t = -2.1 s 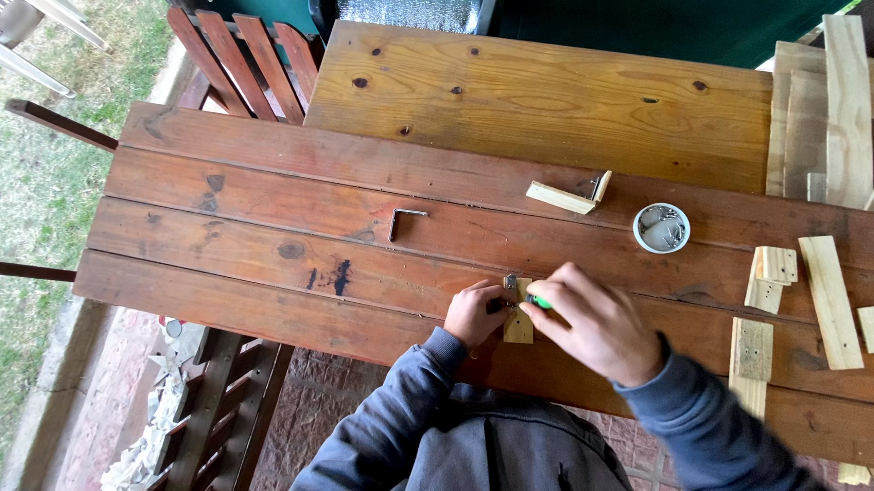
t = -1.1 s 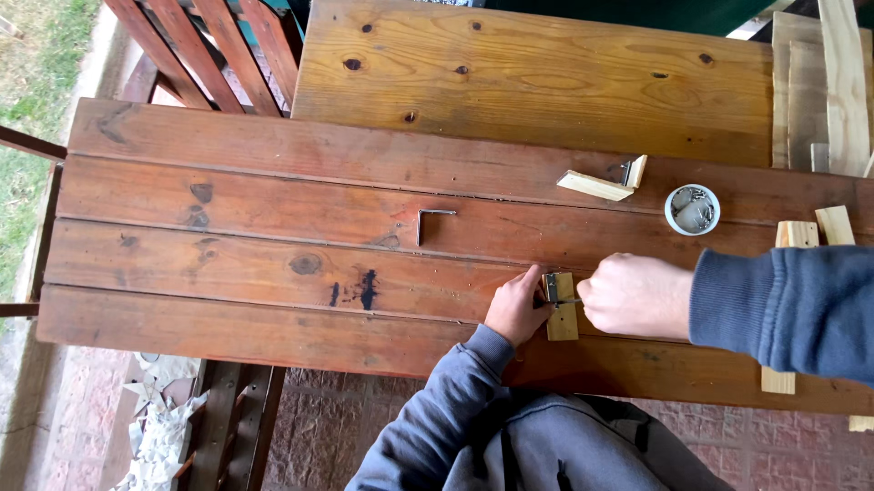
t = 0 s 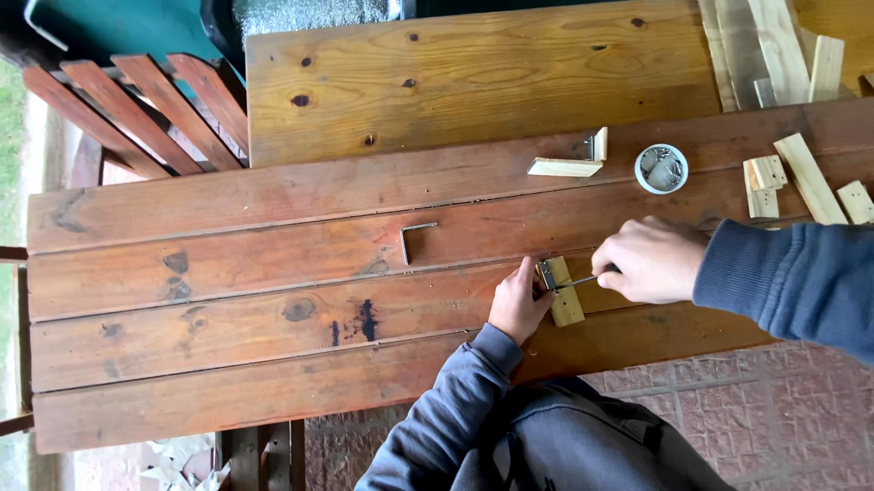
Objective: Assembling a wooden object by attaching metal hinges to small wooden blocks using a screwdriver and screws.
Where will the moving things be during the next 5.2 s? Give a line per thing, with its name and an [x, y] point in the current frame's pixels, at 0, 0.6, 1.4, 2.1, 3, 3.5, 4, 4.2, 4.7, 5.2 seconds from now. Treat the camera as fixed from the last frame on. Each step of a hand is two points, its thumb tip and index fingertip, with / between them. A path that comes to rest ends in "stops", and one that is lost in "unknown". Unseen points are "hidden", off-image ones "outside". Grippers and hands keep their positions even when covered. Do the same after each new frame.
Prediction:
screwdriver with black and green handle: [595, 277] [586, 280] [573, 283] [605, 281] [574, 285] hidden hidden hidden hidden hidden
left hand: [547, 297]/[545, 260] [549, 297]/[541, 262] [549, 296]/[542, 264] [551, 297]/[545, 266] [551, 297]/[543, 263] [550, 297]/[540, 272] [552, 294]/[551, 284] [552, 294]/[553, 285] [552, 294]/[558, 284] [550, 295]/[549, 283]
right hand: [604, 274]/[605, 283] [596, 281]/[602, 281] [591, 281]/[599, 278] [616, 289]/[616, 279] [588, 275]/[594, 273] [609, 278]/[610, 277] [595, 288]/[601, 289] [591, 281]/[598, 284] [596, 275]/[606, 277] [600, 269]/[591, 269]

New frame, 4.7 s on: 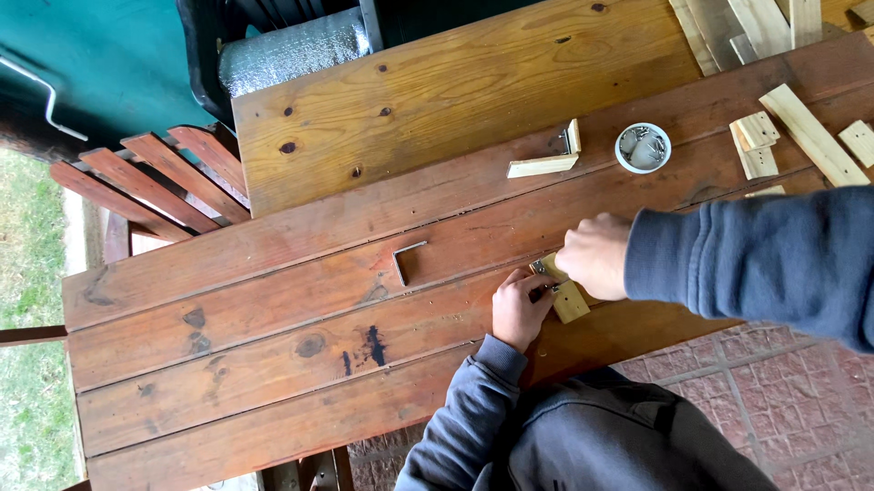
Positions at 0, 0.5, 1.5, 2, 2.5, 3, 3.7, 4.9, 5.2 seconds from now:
left hand: [550, 292]/[554, 280] [548, 293]/[546, 281] [551, 293]/[552, 280] [552, 295]/[550, 283] [552, 294]/[551, 284] [551, 294]/[551, 281] [545, 293]/[536, 252] stops
right hand: [582, 267]/[592, 268] [584, 261]/[575, 262] [593, 269]/[582, 250] [602, 250]/[584, 249] [592, 272]/[598, 275] [592, 277]/[599, 272] [620, 289]/[642, 285] [600, 277]/[590, 273] [588, 262]/[593, 263]

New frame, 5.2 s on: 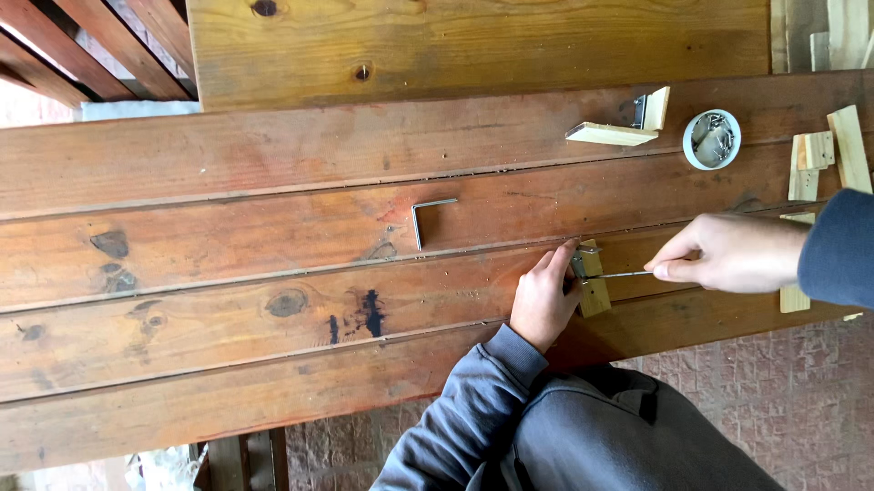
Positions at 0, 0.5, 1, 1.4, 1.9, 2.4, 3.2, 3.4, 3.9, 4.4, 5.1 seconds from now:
screwdriver with black and green handle: [642, 273] [670, 282] [618, 284] [618, 289] [624, 289] [623, 286] [625, 282] [627, 282] [630, 282] [641, 285] [663, 290]
right hand: [655, 273]/[648, 270] [696, 291]/[680, 283] [665, 292]/[652, 284] [654, 307]/[676, 299] [675, 306]/[694, 327] [678, 299]/[660, 293] [681, 295]/[660, 288] [663, 293]/[652, 289] [659, 292]/[646, 284] [662, 286]/[653, 286] [681, 284]/[655, 290]

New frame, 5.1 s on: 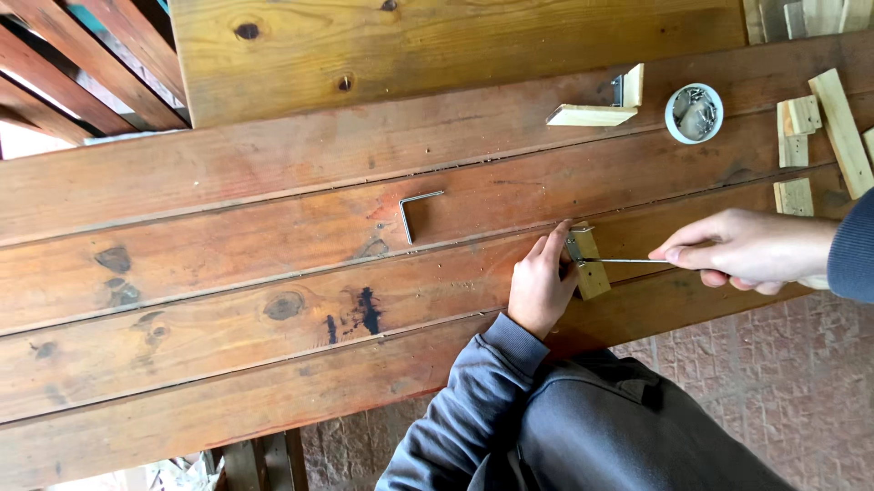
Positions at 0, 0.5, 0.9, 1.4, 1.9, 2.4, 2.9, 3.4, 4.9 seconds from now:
screwdriver with black and green handle: [653, 261] [748, 214] [744, 191] [735, 208] [739, 211] [711, 204] stops
wooden block with metal angle bracket: [587, 262] [612, 248] [631, 259] [608, 258] [584, 245] [567, 246] [567, 256] [591, 267] [584, 229]
small square wooden block: [802, 115] [802, 115] [802, 115] [802, 115] [802, 115] [755, 114] [596, 212] [536, 247] [531, 256]
left hand: [565, 269]/[568, 220] [596, 259]/[587, 214] [663, 289]/[615, 263] [611, 292]/[591, 256] [589, 277]/[562, 245] [557, 280]/[546, 248] [556, 280]/[522, 234] [581, 289]/[575, 225] [595, 287]/[597, 263]
right hand: [672, 253]/[648, 263] [756, 231]/[745, 219] [760, 209]/[762, 193] [766, 225]/[770, 208] [785, 234]/[785, 217] [822, 122]/[842, 115] [663, 227]/[665, 188] [595, 268]/[584, 236] [602, 271]/[602, 276]

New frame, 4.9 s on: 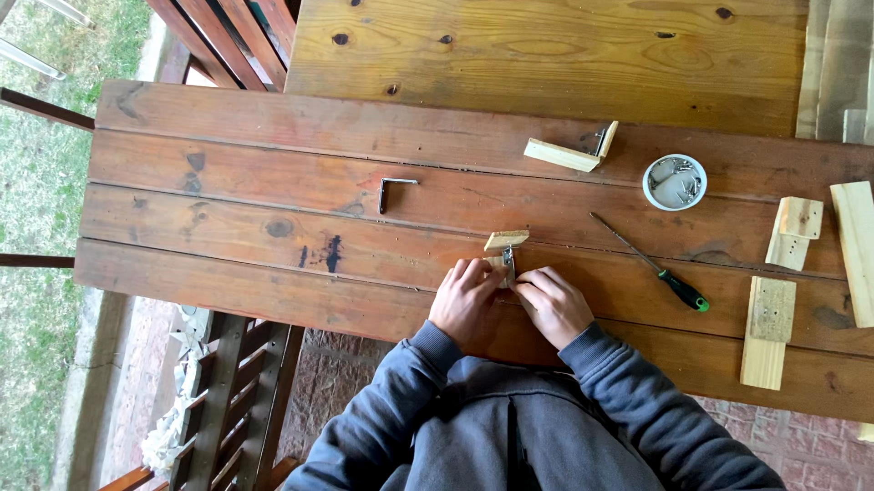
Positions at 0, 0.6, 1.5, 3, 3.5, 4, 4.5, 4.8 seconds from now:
left hand: [502, 294]/[506, 273] [498, 285]/[509, 275] [493, 290]/[510, 272] [508, 275]/[503, 270] [507, 272]/[505, 259] stops
right hand: [518, 287]/[517, 291] [541, 280]/[544, 272] [671, 185]/[677, 187] [512, 260]/[520, 252] [511, 264]/[515, 258] [511, 280]/[514, 260] [522, 281]/[526, 258] [651, 292]/[672, 258]

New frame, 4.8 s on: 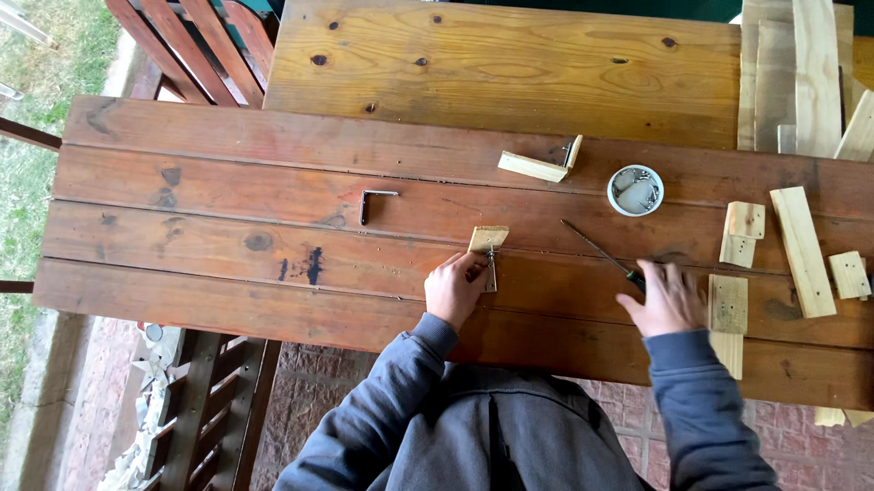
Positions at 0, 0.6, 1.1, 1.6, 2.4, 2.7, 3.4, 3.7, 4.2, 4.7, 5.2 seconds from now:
screwdriver with black and green handle: [627, 270] [580, 254] [539, 257] [526, 254] [502, 255] [493, 261] [499, 251] [493, 255] [490, 262] [489, 267] [497, 268]
right hand: [620, 292]/[637, 259] [600, 255]/[625, 222] [567, 260]/[561, 241] [552, 259]/[538, 238] [516, 262]/[498, 224] [512, 269]/[481, 230] [507, 256]/[495, 223] [502, 257]/[493, 235] [496, 265]/[489, 243] [496, 271]/[480, 257] [501, 270]/[491, 251]

